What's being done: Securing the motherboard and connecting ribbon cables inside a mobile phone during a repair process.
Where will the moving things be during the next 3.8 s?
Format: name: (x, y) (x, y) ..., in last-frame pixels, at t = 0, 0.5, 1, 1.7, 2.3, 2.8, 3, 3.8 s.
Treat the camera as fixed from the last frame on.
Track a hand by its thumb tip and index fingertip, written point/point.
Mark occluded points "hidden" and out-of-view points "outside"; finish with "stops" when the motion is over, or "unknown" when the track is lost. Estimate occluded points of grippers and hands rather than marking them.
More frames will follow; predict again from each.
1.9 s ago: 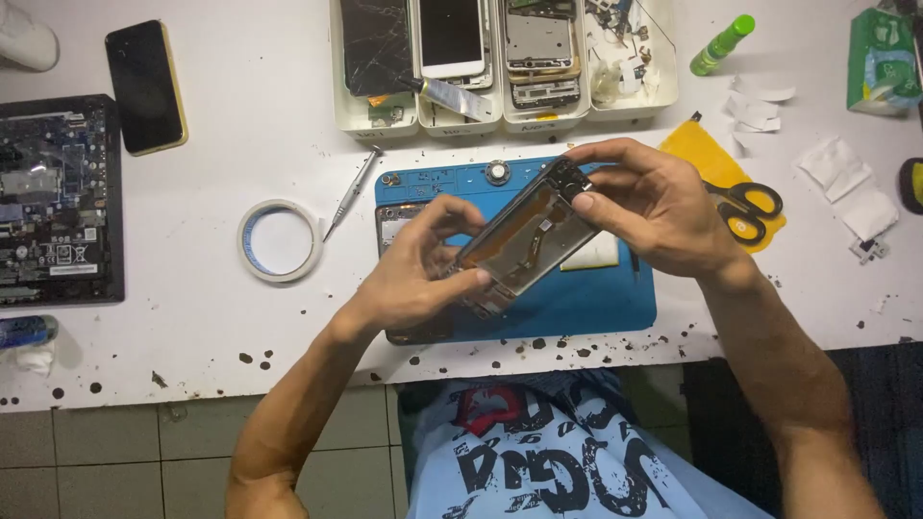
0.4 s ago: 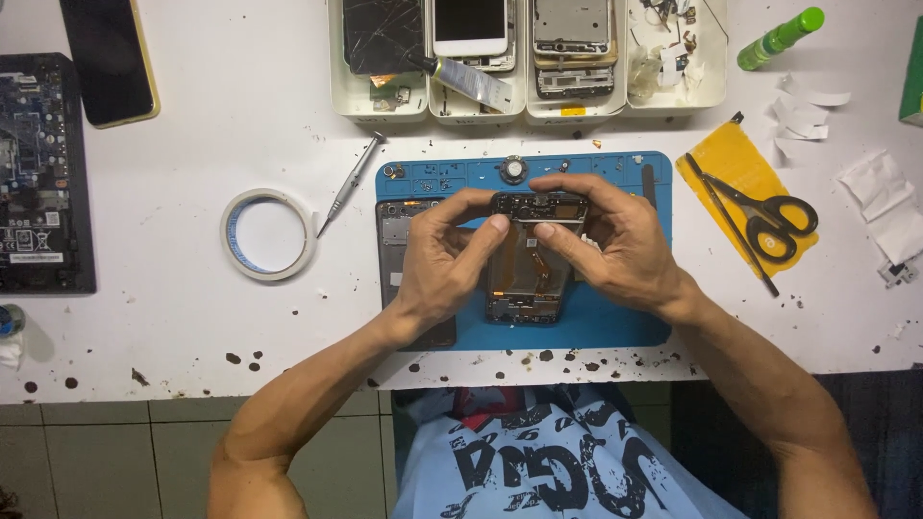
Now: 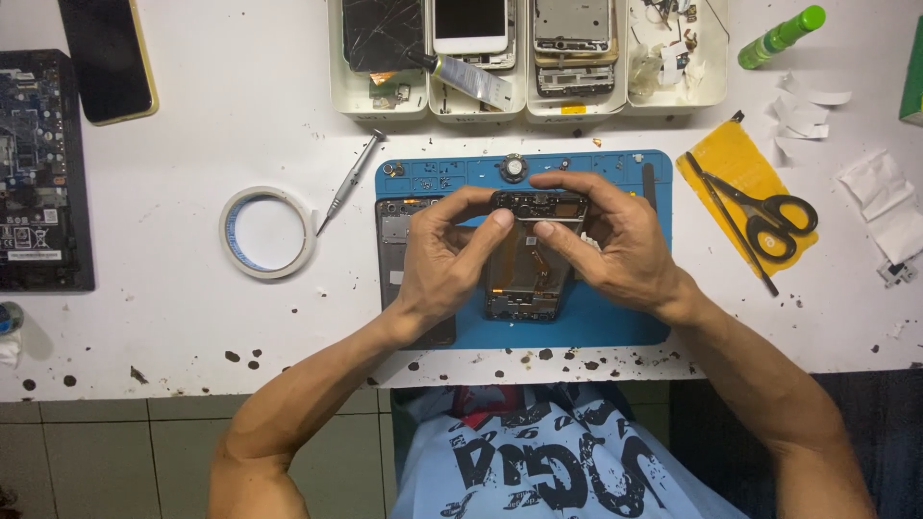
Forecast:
left hand: (507, 215)/(521, 203) (507, 219)/(520, 202) (505, 216)/(520, 198) (522, 236)/(526, 192) (520, 237)/(525, 186) stops
right hand: (544, 229)/(539, 181) (544, 228)/(537, 180) (542, 229)/(536, 178) (536, 221)/(529, 201) (518, 215)/(519, 214) (524, 217)/(526, 219) (526, 216)/(528, 216) (519, 220)/(520, 214)

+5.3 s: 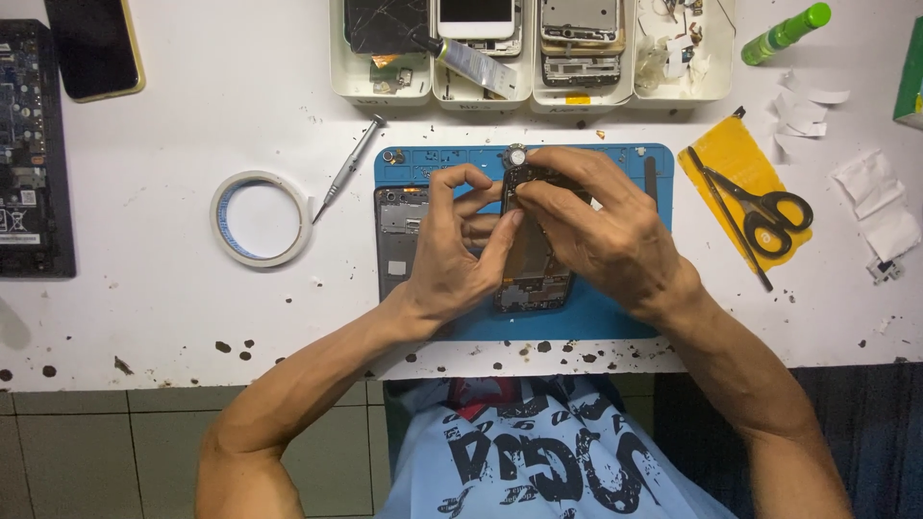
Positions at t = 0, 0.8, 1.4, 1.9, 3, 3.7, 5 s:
left hand: (509, 219)/(491, 187) (501, 202)/(512, 167) (509, 214)/(519, 170) (506, 211)/(518, 167) (511, 210)/(526, 177) (508, 206)/(521, 176) (515, 224)/(535, 189)
right hand: (528, 196)/(517, 196) (521, 197)/(524, 179) (517, 199)/(509, 201) (521, 200)/(514, 199) (527, 201)/(526, 178) (531, 209)/(523, 183) (530, 219)/(542, 184)

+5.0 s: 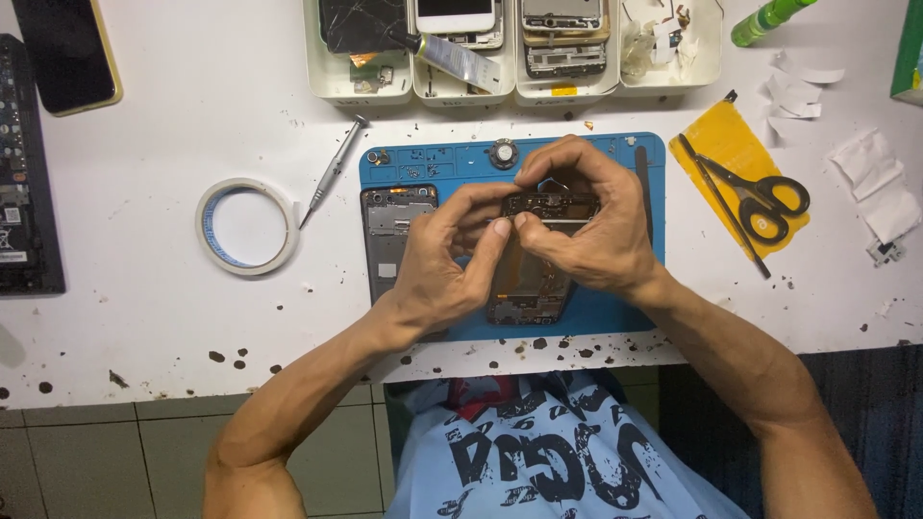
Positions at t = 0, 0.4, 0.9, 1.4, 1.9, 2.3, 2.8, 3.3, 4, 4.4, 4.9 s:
opened phone with orange ribbon cables: (537, 262) (534, 268) (534, 267) (532, 265) (539, 253) (541, 253) (540, 250) (541, 253) (536, 264) (519, 237) (501, 227)
left hand: (501, 224)/(519, 187) (505, 223)/(518, 193) (504, 226)/(524, 191) (500, 238)/(524, 191) (503, 235)/(521, 176) (504, 237)/(520, 177) (501, 230)/(516, 168) (502, 231)/(518, 185) (504, 225)/(514, 201) (473, 195)/(485, 159) (466, 179)/(474, 155)
right hand: (516, 219)/(526, 182) (515, 224)/(516, 185) (523, 226)/(518, 180) (516, 224)/(519, 176) (519, 216)/(535, 159) (528, 212)/(555, 147) (522, 216)/(537, 138) (519, 216)/(551, 134) (515, 225)/(552, 131) (537, 207)/(523, 144) (517, 197)/(494, 195)

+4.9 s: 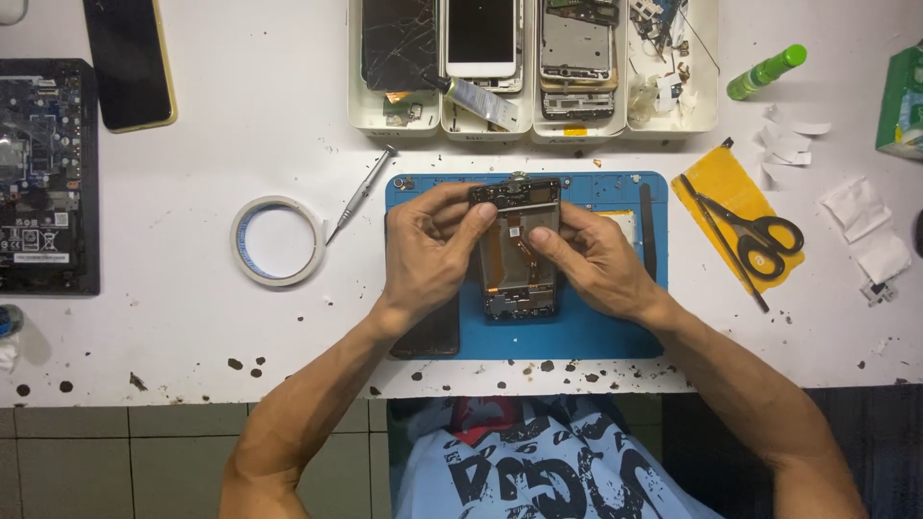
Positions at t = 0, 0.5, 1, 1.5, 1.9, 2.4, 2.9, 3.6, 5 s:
opened phone with orange ribbon cables: (518, 249) (520, 253) (523, 269) (529, 280) (529, 276) (534, 276) (537, 274) (545, 265) (533, 273)
left hand: (488, 204)/(496, 183) (487, 210)/(496, 186) (494, 220)/(507, 200) (500, 226)/(515, 213) (508, 218)/(523, 202) (517, 232)/(520, 232) (519, 241)/(522, 226) (528, 254)/(532, 210) (512, 225)/(525, 189)
right hand: (534, 222)/(512, 220) (531, 224)/(510, 214) (549, 214)/(528, 216) (551, 216)/(543, 239) (554, 206)/(542, 228) (560, 203)/(550, 225) (561, 202)/(553, 225) (569, 197)/(557, 215) (557, 213)/(549, 232)

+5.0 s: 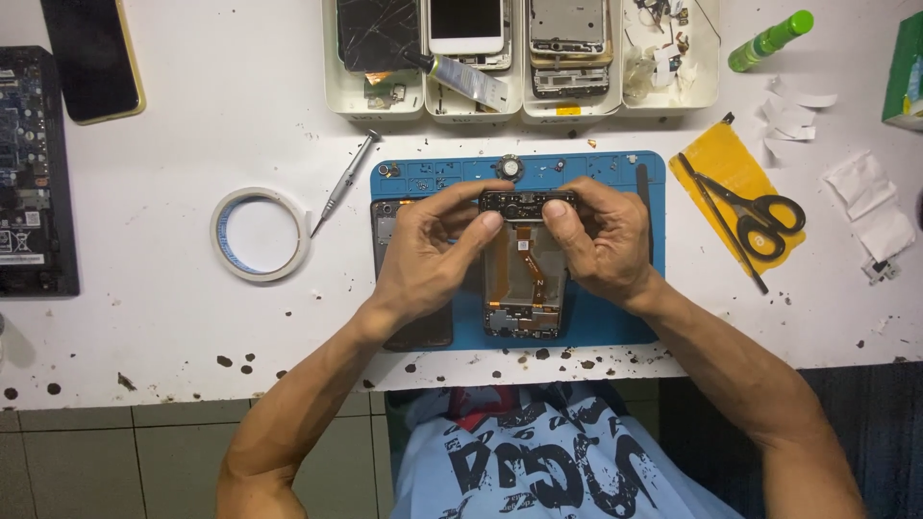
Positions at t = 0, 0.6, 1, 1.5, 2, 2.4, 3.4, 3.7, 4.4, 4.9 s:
opened phone with orange ribbon cables: (525, 264) (524, 265) (523, 264) (521, 249) (528, 249) stops
left hand: (501, 215)/(515, 176) (497, 212)/(513, 191) (490, 214)/(511, 192) (482, 204)/(495, 186) (487, 212)/(501, 196) (486, 210)/(499, 194) (490, 213)/(507, 189) (486, 216)/(505, 190) (490, 220)/(505, 196) (489, 221)/(500, 198)
right hand: (550, 199)/(541, 219) (545, 202)/(536, 222) (545, 197)/(538, 219) (548, 196)/(525, 204) (504, 222)/(517, 194) (507, 224)/(514, 193) (505, 215)/(521, 193) (506, 218)/(520, 195) (506, 227)/(518, 196) (502, 231)/(516, 199)

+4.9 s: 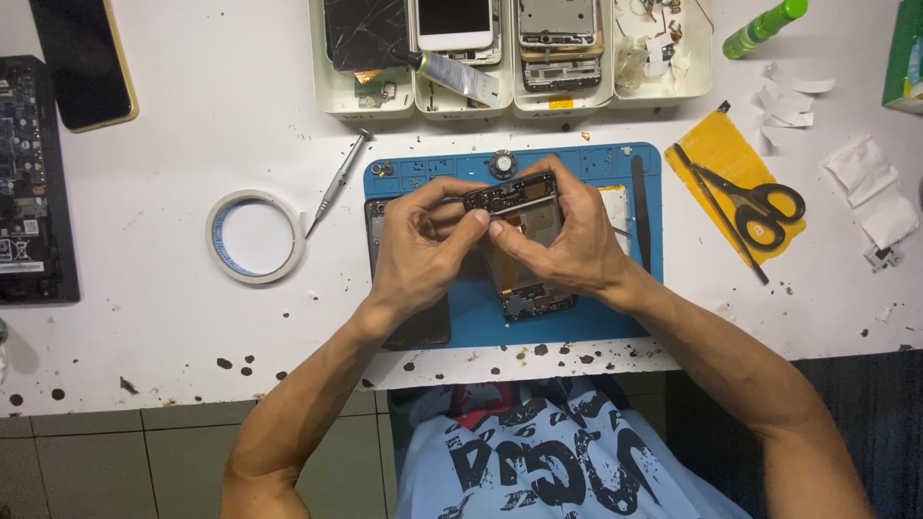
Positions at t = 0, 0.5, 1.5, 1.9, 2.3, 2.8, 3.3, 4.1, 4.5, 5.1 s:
left hand: (480, 218)/(491, 195) (482, 212)/(496, 190) (483, 225)/(495, 193) (479, 218)/(493, 192) (482, 216)/(490, 187) (477, 217)/(491, 192) (484, 212)/(501, 194) (476, 209)/(488, 176) (471, 214)/(487, 178) (478, 204)/(496, 180)
right hand: (493, 227)/(507, 195) (494, 221)/(508, 199) (496, 228)/(506, 200) (498, 232)/(506, 198) (501, 232)/(507, 190) (497, 228)/(506, 188) (495, 221)/(518, 194) (496, 238)/(499, 192) (501, 229)/(501, 173) (523, 177)/(510, 171)

